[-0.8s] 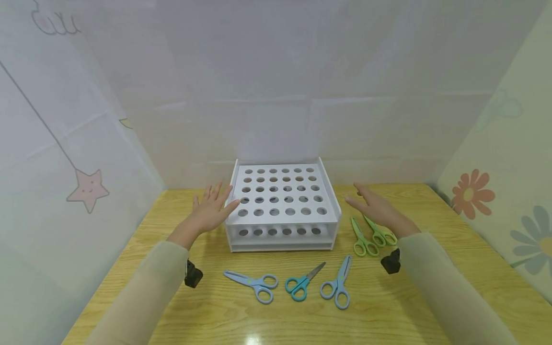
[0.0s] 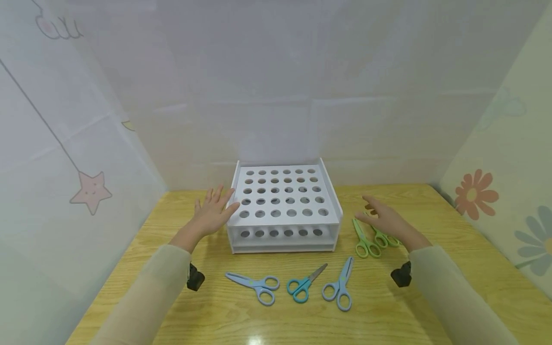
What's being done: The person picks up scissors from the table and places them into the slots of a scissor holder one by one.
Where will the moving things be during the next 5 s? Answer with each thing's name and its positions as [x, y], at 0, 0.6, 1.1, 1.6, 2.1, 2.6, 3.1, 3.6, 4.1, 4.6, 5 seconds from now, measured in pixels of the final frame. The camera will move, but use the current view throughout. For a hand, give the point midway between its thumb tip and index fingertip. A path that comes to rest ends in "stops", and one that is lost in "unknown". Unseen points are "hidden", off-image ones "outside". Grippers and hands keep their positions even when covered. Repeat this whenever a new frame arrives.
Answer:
light green scissors: [362, 239] [362, 239] [362, 239] [362, 239] [362, 239] [362, 239] [362, 240] [362, 239] [364, 236] [367, 225] [371, 216]
right hand: [366, 206] [371, 217] [373, 227] [375, 237] [376, 247] [378, 255] [379, 260] [381, 261] [383, 249] [386, 235] [389, 225]

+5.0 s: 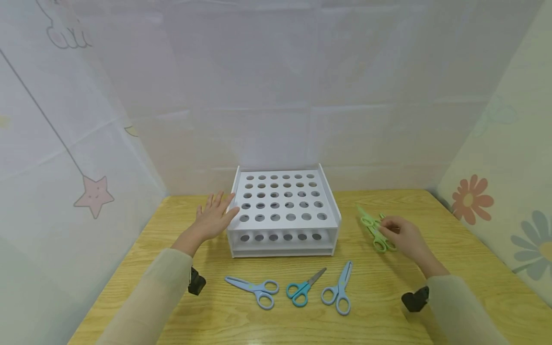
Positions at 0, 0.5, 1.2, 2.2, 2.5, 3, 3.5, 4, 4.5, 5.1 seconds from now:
light green scissors: [369, 219] [374, 206] [376, 192] [372, 184] [367, 180] [358, 181] [349, 184] [342, 187] [340, 190] [336, 195]
right hand: [387, 229] [392, 217] [398, 203] [403, 187] [398, 183] [389, 181] [378, 180] [371, 182] [367, 183] [361, 186]

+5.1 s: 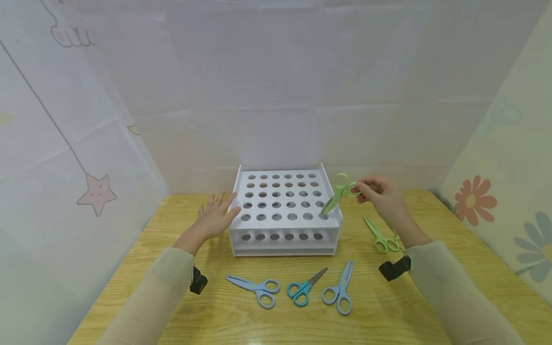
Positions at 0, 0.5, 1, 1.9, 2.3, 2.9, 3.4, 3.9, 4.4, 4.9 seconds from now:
light green scissors: [338, 195] [335, 199] [332, 202] [327, 210] [325, 212] stops
right hand: [363, 186] [359, 188] [352, 193] [344, 200] [341, 202] [339, 205] [339, 204] [343, 203] [347, 201] [357, 197]

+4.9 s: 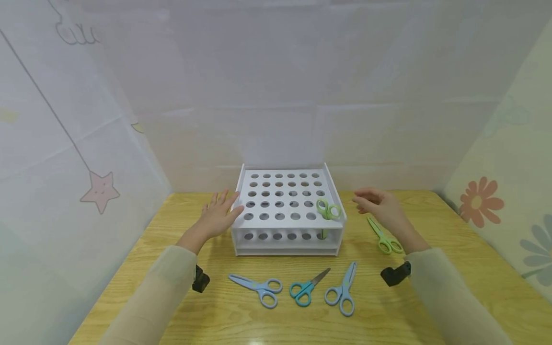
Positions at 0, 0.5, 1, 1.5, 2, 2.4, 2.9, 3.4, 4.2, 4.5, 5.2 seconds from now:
right hand: [361, 197] [369, 197] [380, 200] [388, 206] [395, 212] [397, 217] [399, 223] [401, 230] [400, 245] [399, 248] [398, 251]

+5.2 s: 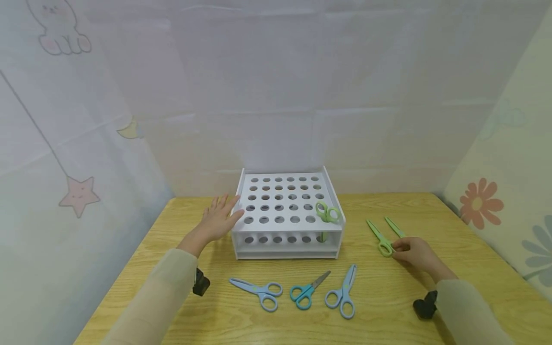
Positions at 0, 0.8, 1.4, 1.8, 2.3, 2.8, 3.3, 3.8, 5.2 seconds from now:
light green scissors: [383, 240] [384, 231] [384, 213] [386, 201] [381, 189] [374, 184] [368, 182] [360, 181] [334, 198]
right hand: [399, 253] [401, 234] [402, 219] [405, 209] [404, 197] [398, 191] [393, 188] [386, 186] [361, 190]

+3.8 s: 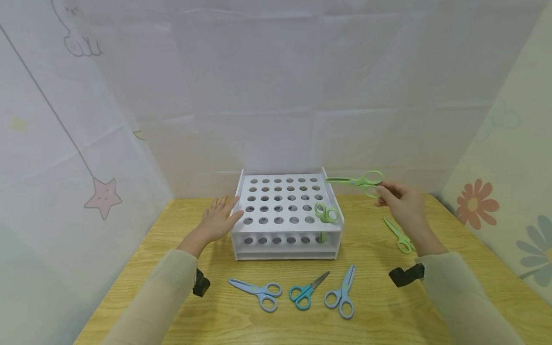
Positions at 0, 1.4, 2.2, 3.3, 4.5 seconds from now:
light green scissors: [358, 182] [333, 198] [328, 204] [320, 207] [312, 215]
right hand: [384, 186] [359, 191] [351, 194] [338, 197] [326, 202]

